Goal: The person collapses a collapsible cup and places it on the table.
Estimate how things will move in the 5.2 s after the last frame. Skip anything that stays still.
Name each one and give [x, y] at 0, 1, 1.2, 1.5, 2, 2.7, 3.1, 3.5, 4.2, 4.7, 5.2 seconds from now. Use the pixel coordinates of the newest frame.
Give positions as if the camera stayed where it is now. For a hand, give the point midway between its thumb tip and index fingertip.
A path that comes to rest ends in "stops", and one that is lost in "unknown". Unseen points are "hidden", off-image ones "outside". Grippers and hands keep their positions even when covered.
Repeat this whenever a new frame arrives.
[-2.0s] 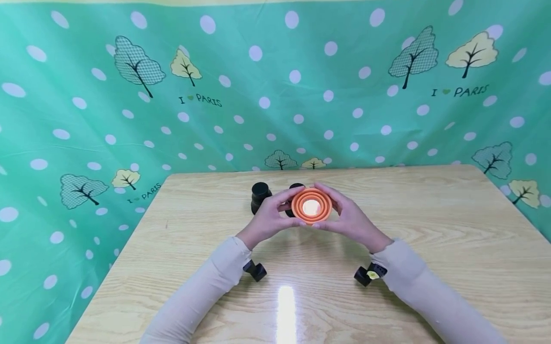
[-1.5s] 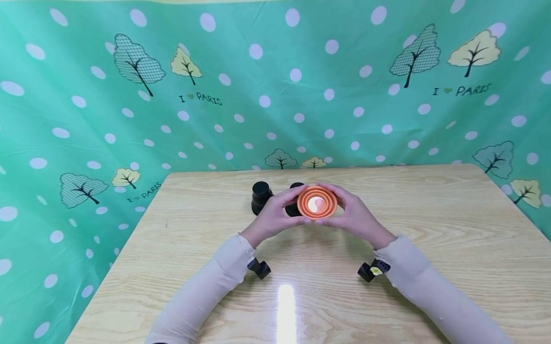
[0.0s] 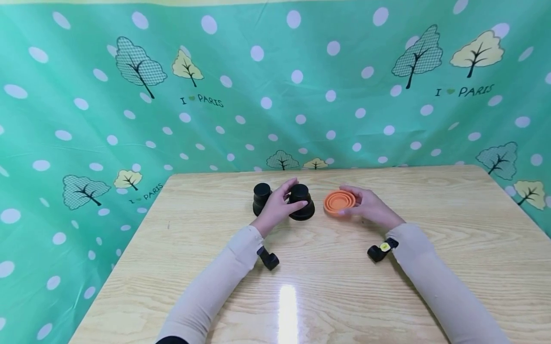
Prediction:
black collapsible cup: [300, 203] [300, 203] [299, 203] [296, 203] [296, 202] [301, 206] [303, 206] [308, 203] [307, 218] [307, 228] [310, 222]
left hand: [299, 190] [300, 191] [300, 192] [297, 191] [296, 192] [302, 201] [303, 204] [304, 206] [301, 203] [303, 214] [303, 210]
right hand: [337, 199] [340, 205] [340, 205] [340, 205] [341, 196] [319, 199] [315, 199] [318, 197] [316, 206] [317, 214] [317, 213]

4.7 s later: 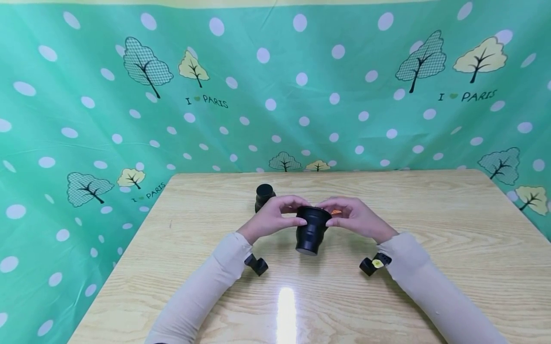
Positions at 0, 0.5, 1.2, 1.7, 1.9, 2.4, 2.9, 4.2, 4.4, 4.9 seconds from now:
black collapsible cup: [311, 228] [313, 222] [314, 221] [313, 222] [314, 223] [313, 217] [311, 219] [317, 222] stops
left hand: [306, 215] [305, 211] [305, 212] [304, 213] [305, 213] [306, 204] [308, 203] [310, 210] stops

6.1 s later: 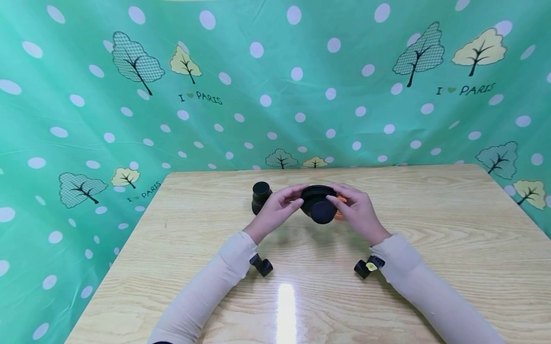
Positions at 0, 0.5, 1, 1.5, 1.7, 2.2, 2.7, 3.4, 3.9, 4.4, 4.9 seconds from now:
black collapsible cup: [319, 204] [321, 201] [313, 205] [312, 218] [310, 219] [315, 209] [315, 209] [310, 216] [308, 218] [311, 209] [313, 206]
left hand: [304, 194] [306, 192] [304, 191] [310, 202] [311, 205] [305, 195] [306, 195] [309, 200] [311, 206] [301, 192] [303, 193]
right hand: [323, 193] [327, 191] [321, 196] [315, 206] [313, 208] [322, 200] [322, 200] [315, 206] [311, 214] [317, 206] [320, 201]

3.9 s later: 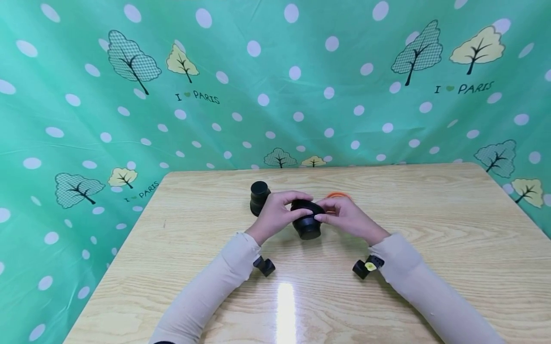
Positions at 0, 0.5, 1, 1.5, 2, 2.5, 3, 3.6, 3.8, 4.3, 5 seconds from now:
black collapsible cup: [307, 218] [310, 209] [312, 206] [310, 206] [309, 214] [308, 216] [313, 208] stops
left hand: [310, 205] [299, 191] [301, 192] [302, 194] [305, 201] [308, 202] [304, 193] stops
right hand: [309, 214] [315, 205] [319, 201] [319, 200] [313, 208] [311, 211] [317, 202] stops

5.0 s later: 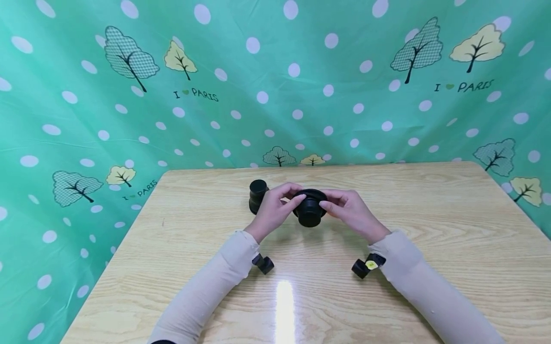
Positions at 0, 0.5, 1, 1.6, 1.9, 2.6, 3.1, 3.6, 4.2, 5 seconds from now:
black collapsible cup: [309, 206] [312, 208] [310, 209] [309, 209] [309, 207] [314, 199] [315, 197] [313, 198] [312, 199] [310, 208]
left hand: [302, 194] [308, 204] [304, 209] [303, 209] [303, 205] [304, 192] [306, 191] [306, 191] [305, 192] [307, 197]

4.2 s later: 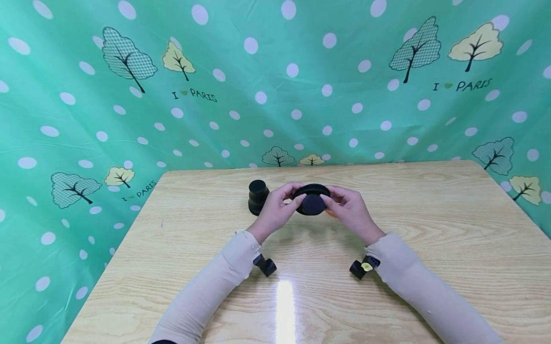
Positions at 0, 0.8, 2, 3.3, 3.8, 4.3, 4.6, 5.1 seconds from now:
black collapsible cup: [312, 199] [310, 208] [311, 203] [312, 211] [312, 204] [309, 206] [310, 209] [311, 214]
left hand: [304, 192] [306, 197] [307, 193] [307, 193] [307, 193] [306, 196] [309, 200] [311, 202]
right hand: [317, 194] [311, 204] [314, 201] [312, 206] [316, 199] [313, 202] [311, 206] [310, 208]

